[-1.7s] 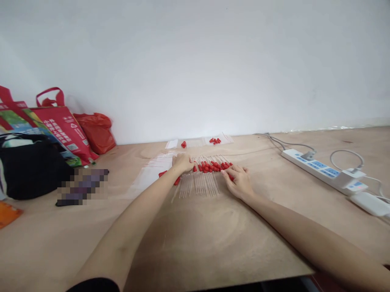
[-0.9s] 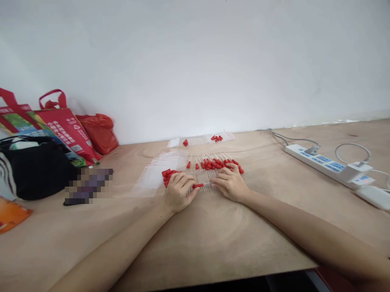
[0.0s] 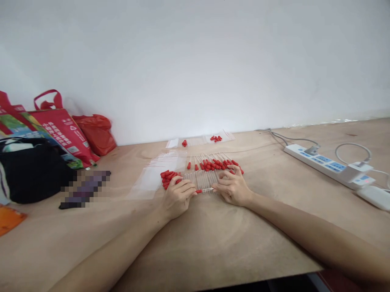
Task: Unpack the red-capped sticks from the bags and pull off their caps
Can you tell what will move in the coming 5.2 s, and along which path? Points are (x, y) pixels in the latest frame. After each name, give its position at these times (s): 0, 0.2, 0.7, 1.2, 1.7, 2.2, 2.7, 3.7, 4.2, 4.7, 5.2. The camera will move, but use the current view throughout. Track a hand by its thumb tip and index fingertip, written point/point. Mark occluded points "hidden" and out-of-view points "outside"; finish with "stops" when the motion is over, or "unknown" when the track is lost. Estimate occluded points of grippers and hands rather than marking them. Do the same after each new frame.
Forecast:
red-capped stick: (204, 191) (204, 192) (173, 172) (162, 172) hidden hidden hidden hidden hidden hidden hidden
red-capped stick: (189, 165) (189, 165) (189, 165) (189, 165) (190, 165) (193, 170) (204, 187) (177, 178) (161, 168) (154, 173) (154, 176)
left hand: (195, 190)/(197, 194) (196, 192)/(198, 196) (171, 175)/(174, 170) (170, 171)/(166, 168) (189, 167)/(183, 169) (190, 172)/(188, 175) (200, 189)/(200, 185) (174, 179)/(177, 176) (162, 172)/(159, 166) (159, 169)/(158, 168) (196, 166)/(191, 168)
right hand: (215, 188)/(214, 189) (215, 189)/(213, 190) (229, 175)/(223, 175) (220, 182)/(220, 179) (223, 176)/(222, 177) (222, 178)/(221, 164) (214, 186)/(207, 184) (228, 176)/(224, 174) (224, 178)/(222, 177) (223, 177)/(220, 175) (229, 171)/(227, 172)

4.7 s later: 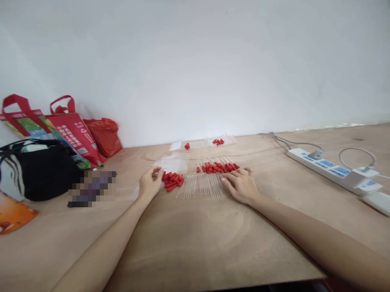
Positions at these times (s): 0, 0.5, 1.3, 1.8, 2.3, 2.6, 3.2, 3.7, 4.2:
red-capped stick: (198, 169) (199, 168) (203, 191) (206, 192) (205, 196) (185, 186) (163, 172) (158, 178) (158, 177)
left hand: (162, 170)/(161, 169) (198, 168)/(194, 170) (197, 193)/(196, 193) (203, 195)/(203, 193) (201, 196)/(200, 199) (185, 186)/(188, 187) (164, 173)/(160, 170) (160, 174)/(157, 181) (200, 168)/(194, 169)
right hand: (224, 179)/(222, 178) (231, 173)/(228, 175) (218, 191)/(213, 179) (213, 192)/(211, 192) (215, 195)/(214, 196) (229, 180)/(226, 182) (229, 180)/(226, 178) (228, 178)/(226, 180) (229, 175)/(228, 177)

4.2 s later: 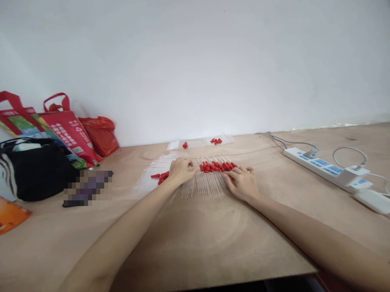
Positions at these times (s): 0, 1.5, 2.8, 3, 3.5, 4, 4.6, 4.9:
red-capped stick: (200, 166) (204, 193) (156, 173) (157, 177) hidden hidden hidden hidden
red-capped stick: hidden hidden hidden hidden hidden (206, 164) (206, 175) (208, 188)
left hand: (198, 168)/(192, 169) (198, 193)/(199, 193) (158, 177)/(153, 175) (161, 179)/(156, 180) (157, 175)/(154, 178) (213, 165)/(204, 166) (198, 182)/(195, 184) (201, 189)/(198, 189)
right hand: (227, 174)/(225, 176) (213, 192)/(209, 191) (229, 178)/(226, 178) (223, 182)/(225, 179) (231, 173)/(230, 174) (241, 165)/(240, 169) (226, 179)/(223, 168) (217, 189)/(212, 184)

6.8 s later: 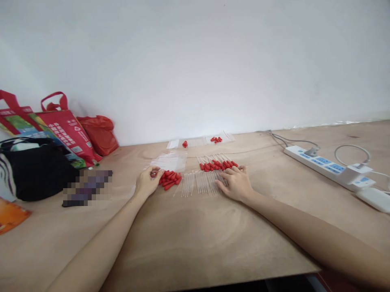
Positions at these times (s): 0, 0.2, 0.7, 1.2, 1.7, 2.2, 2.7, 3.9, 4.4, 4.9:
red-capped stick: hidden hidden hidden (204, 166) (201, 185) (204, 192) (189, 189) (154, 174) hidden hidden
left hand: (162, 170)/(160, 170) (159, 169)/(158, 171) (194, 170)/(190, 171) (203, 166)/(199, 169) (193, 187)/(192, 186) (200, 194)/(200, 193) (192, 190)/(193, 192) (157, 167)/(157, 167) (209, 169)/(202, 170) (201, 165)/(198, 171)
right hand: (218, 181)/(221, 179) (215, 185)/(220, 181) (229, 169)/(229, 172) (230, 168)/(230, 172) (214, 188)/(210, 181) (214, 192)/(210, 192) (222, 187)/(218, 187) (204, 185)/(209, 179) (226, 172)/(227, 174) (226, 173)/(225, 173)

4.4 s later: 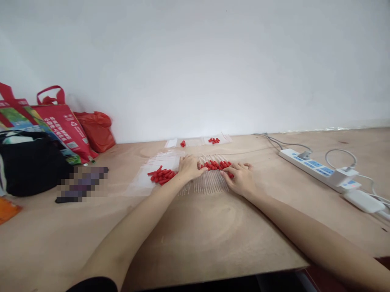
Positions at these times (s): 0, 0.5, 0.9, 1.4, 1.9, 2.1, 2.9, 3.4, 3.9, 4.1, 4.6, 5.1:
red-capped stick: (202, 165) (202, 167) (199, 186) (200, 191) (201, 196) (202, 197) (155, 166) (150, 171) stops
red-capped stick: hidden hidden hidden hidden hidden hidden hidden hidden hidden hidden (202, 165) (194, 171)
left hand: (206, 169)/(199, 170) (199, 164)/(195, 170) (190, 188)/(189, 188) (197, 193)/(197, 192) (195, 195)/(194, 200) (196, 196)/(194, 201) (154, 168)/(151, 165) (149, 167)/(150, 168) (145, 166)/(144, 166) (155, 162)/(155, 162) (204, 163)/(199, 164) (188, 174)/(189, 174)
right hand: (223, 172)/(223, 174) (223, 172)/(222, 173) (210, 187)/(204, 177) (208, 191)/(204, 190) (212, 194)/(208, 195) (216, 194)/(209, 196) (219, 176)/(216, 175) (214, 178)/(216, 175) (218, 174)/(220, 174) (219, 173)/(220, 174) (225, 170)/(224, 173) (216, 178)/(216, 165)

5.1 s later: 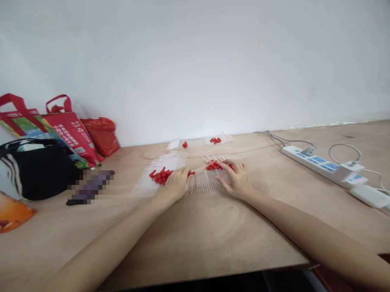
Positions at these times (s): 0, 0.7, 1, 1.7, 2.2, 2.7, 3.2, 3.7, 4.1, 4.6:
red-capped stick: (196, 171) (202, 192) (202, 193) (153, 166) (154, 172) hidden hidden hidden hidden hidden
red-capped stick: hidden hidden hidden hidden hidden (209, 164) (209, 166) (201, 187) (202, 190) (204, 194)
left hand: (191, 174)/(191, 175) (197, 192)/(197, 194) (195, 192)/(195, 197) (152, 169)/(152, 164) (160, 167)/(159, 165) (215, 165)/(206, 168) (207, 164)/(205, 171) (192, 189)/(190, 190) (198, 193)/(197, 185) (199, 195)/(197, 195)
right hand: (218, 177)/(217, 165) (211, 191)/(208, 191) (213, 192)/(209, 192) (230, 171)/(225, 170) (229, 176)/(226, 176) (225, 176)/(227, 178) (228, 172)/(228, 174) (213, 189)/(209, 179) (212, 189)/(207, 187) (214, 191)/(211, 193)

